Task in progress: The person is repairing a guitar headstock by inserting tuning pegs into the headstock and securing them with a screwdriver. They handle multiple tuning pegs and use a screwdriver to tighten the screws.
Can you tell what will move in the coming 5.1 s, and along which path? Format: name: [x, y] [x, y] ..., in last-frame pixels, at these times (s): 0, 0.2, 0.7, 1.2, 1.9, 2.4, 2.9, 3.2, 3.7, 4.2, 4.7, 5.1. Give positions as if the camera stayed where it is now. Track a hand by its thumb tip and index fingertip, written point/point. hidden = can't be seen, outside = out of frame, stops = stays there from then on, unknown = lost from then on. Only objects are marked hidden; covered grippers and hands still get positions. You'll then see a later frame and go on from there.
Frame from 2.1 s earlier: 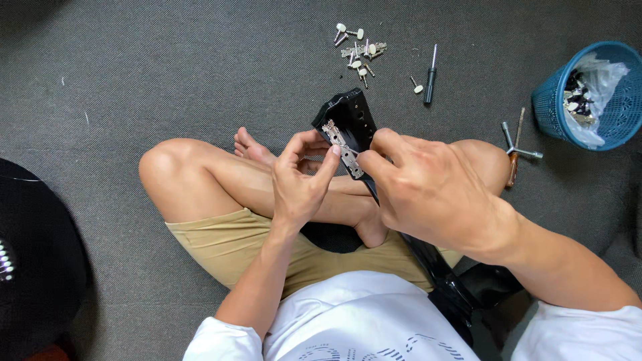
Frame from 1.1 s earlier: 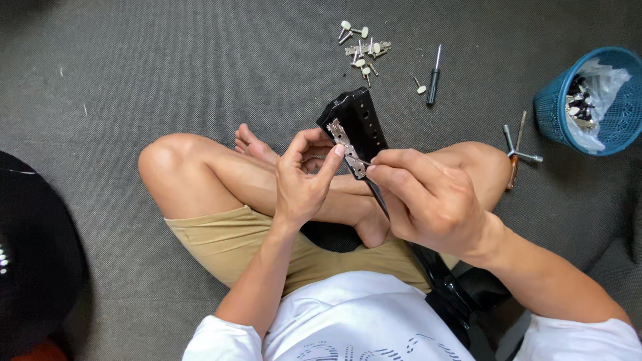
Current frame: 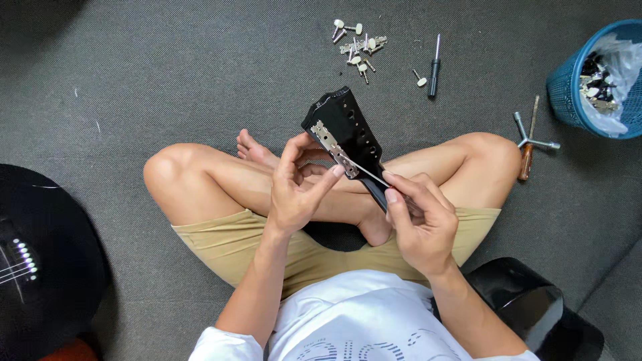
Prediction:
screwdriver with clear and red handle: [387, 186] [381, 183] [378, 182] [377, 181] [376, 181] [375, 181] [375, 178] [375, 178] [373, 179] [375, 178] [374, 178] [350, 166]
left hand: [343, 169]/[322, 137] [346, 164]/[322, 135] [345, 161]/[321, 135] [344, 160]/[320, 136] [344, 160]/[320, 136] [345, 159]/[322, 137] [344, 158]/[322, 137] [345, 158]/[322, 137] [329, 149]/[321, 139] [330, 147]/[321, 138] [328, 147]/[321, 138] [325, 152]/[318, 146]
right hand: [393, 189]/[387, 174] [388, 187]/[381, 173] [385, 185]/[377, 176] [381, 184]/[373, 174] [381, 186]/[372, 176] [379, 185]/[371, 175] [379, 184]/[371, 174] [380, 184]/[371, 174] [379, 184]/[370, 174] [381, 183]/[373, 173] [378, 185]/[371, 175] [366, 180]/[365, 172]

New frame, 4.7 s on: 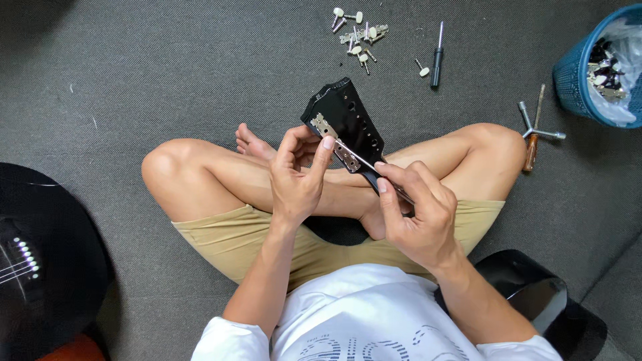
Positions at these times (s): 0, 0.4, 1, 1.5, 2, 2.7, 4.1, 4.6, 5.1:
screwdriver with clear and red handle: [377, 171] [353, 160] [345, 165] [356, 172] [349, 169] [360, 175] [348, 172] [339, 169] [350, 171]
left hand: [330, 139]/[323, 131] [326, 144]/[319, 139] [325, 144]/[318, 137] [325, 145]/[317, 142] [329, 154]/[319, 134] [324, 146]/[316, 141] [324, 145]/[319, 142] stops
right hand: [382, 179]/[374, 168] [370, 174]/[369, 166] [357, 179]/[363, 173] [358, 178]/[381, 189] [363, 186]/[360, 167] [373, 186]/[379, 175] [339, 184]/[363, 175] [362, 189]/[354, 174] [373, 179]/[373, 177]

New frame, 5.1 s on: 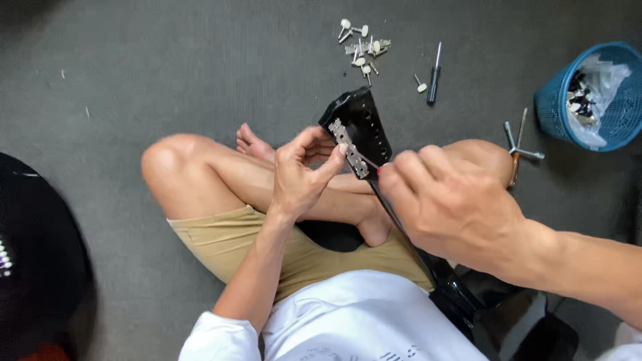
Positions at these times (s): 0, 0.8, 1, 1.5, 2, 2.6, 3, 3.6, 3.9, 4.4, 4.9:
screwdriver with clear and red handle: [378, 169] [377, 165] [364, 167] [377, 165] [374, 163] [369, 165] [371, 164] [376, 162] [372, 163] [376, 158] [380, 158]
left hand: [344, 148]/[338, 145] [342, 147]/[338, 150] [341, 143]/[337, 149] [340, 143]/[334, 152] [340, 142]/[331, 154] [340, 140]/[332, 151] [340, 141]/[335, 148] [341, 143]/[335, 157] [342, 143]/[338, 148] [346, 145]/[338, 151] [339, 146]/[336, 144]
right hand: [403, 178]/[400, 177] [413, 172]/[406, 182] [395, 190]/[377, 170] [405, 173]/[402, 177] [383, 177]/[382, 159] [400, 182]/[380, 161] [391, 186]/[382, 165] [404, 186]/[391, 164] [409, 183]/[393, 169] [401, 185]/[387, 158] [396, 172]/[384, 161]

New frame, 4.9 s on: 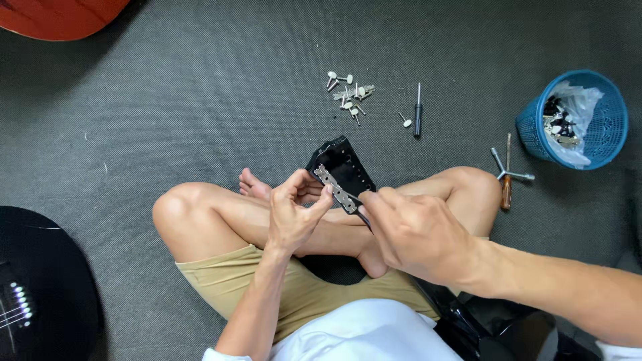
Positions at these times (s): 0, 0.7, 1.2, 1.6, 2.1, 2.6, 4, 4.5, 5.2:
screwdriver with clear and red handle: [357, 200] [353, 199] [351, 201] [360, 203] [351, 198] [350, 203] [352, 211] [345, 208] [350, 211]
left hand: [328, 187]/[324, 185] [332, 186]/[323, 191] [331, 186]/[325, 183] [332, 189]/[321, 191] [330, 186]/[321, 189] [331, 189]/[322, 192] [335, 193]/[319, 197] [331, 193]/[321, 190] [329, 194]/[323, 189]
right hand: [372, 211]/[362, 202] [373, 213]/[372, 216] [377, 225]/[366, 216] [390, 213]/[378, 204] [369, 208]/[367, 209] [379, 216]/[370, 214] [375, 223]/[365, 209] [369, 232]/[358, 223] [364, 225]/[356, 215]

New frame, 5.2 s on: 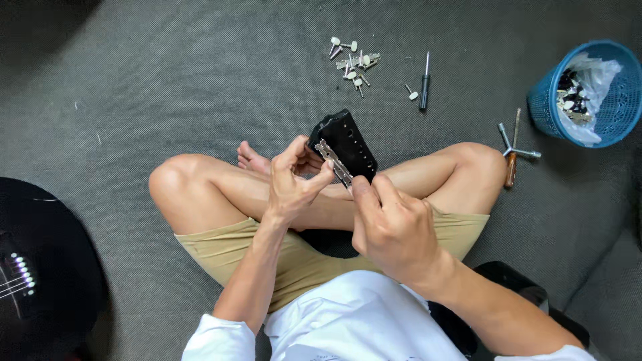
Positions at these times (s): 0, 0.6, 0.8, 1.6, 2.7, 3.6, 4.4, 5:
screwdriver with clear and red handle: [349, 178] [450, 188] [440, 188] [368, 174] [337, 172] [356, 179] [342, 177] [347, 180]
left hand: [328, 163]/[321, 157] [327, 160]/[325, 160] [334, 159]/[324, 157] [320, 145]/[323, 134] [313, 144]/[318, 143] [320, 148]/[316, 150] [317, 147]/[309, 150] [318, 148]/[308, 152]
right hand: [364, 193]/[355, 182] [456, 190]/[447, 173] [448, 190]/[450, 177] [371, 177]/[366, 171] [370, 190]/[353, 183] [348, 192]/[389, 200] [337, 192]/[373, 195] [357, 186]/[379, 197]

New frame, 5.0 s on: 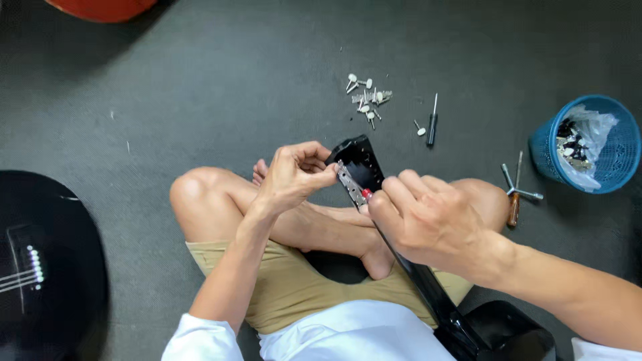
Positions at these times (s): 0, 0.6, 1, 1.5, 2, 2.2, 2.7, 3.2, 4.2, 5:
screwdriver with clear and red handle: [366, 194] [369, 192] [365, 186] [374, 186] [363, 184] [360, 184] [360, 179] [368, 186] [369, 185] [354, 181]
left hand: [337, 167]/[327, 170] [336, 168]/[333, 168] [337, 168]/[329, 168] [338, 166]/[336, 164] [334, 164]/[341, 163] [334, 166]/[338, 164] [333, 164]/[334, 165] [340, 168]/[333, 169] [337, 169]/[341, 166] [333, 165]/[334, 164]
right hand: [375, 199]/[394, 212] [370, 203]/[393, 218] [379, 200]/[377, 190] [386, 192]/[383, 194] [387, 206]/[389, 210] [388, 205]/[392, 206] [377, 191]/[375, 189] [392, 205]/[382, 191] [399, 203]/[381, 189] [382, 205]/[369, 188]

